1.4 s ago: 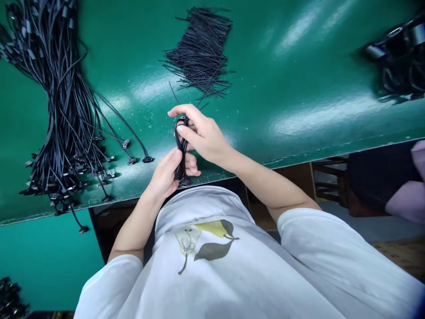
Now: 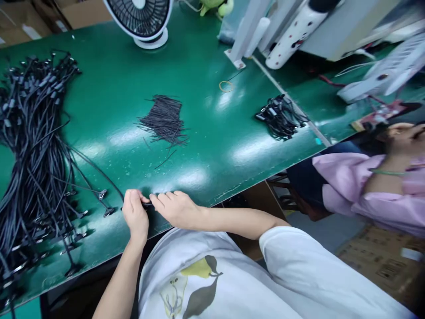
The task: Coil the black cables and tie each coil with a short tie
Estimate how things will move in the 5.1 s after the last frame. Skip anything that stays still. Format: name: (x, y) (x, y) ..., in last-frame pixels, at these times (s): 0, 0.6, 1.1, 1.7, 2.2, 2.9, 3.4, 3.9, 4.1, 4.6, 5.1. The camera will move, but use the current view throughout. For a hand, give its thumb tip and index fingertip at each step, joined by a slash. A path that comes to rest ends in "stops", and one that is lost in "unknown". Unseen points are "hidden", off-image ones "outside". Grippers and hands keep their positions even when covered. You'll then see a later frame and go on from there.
coiled black cable: (147, 202) (236, 139) (246, 147) stops
black cable with connectors: hidden hidden outside (99, 141) (145, 157) (138, 212) (104, 200) (102, 200) (116, 204) (125, 206) (145, 220)
left hand: (138, 192)/(144, 198) (125, 202)/(121, 191) outside outside (8, 234)/(30, 234) (123, 236)/(143, 234) (47, 222)/(63, 212) (49, 218)/(63, 200) (95, 220)/(112, 205) (120, 217)/(133, 223) (167, 229)/(160, 216)
right hand: (157, 208)/(153, 198) (237, 142)/(234, 124) (144, 187)/(141, 182) unknown

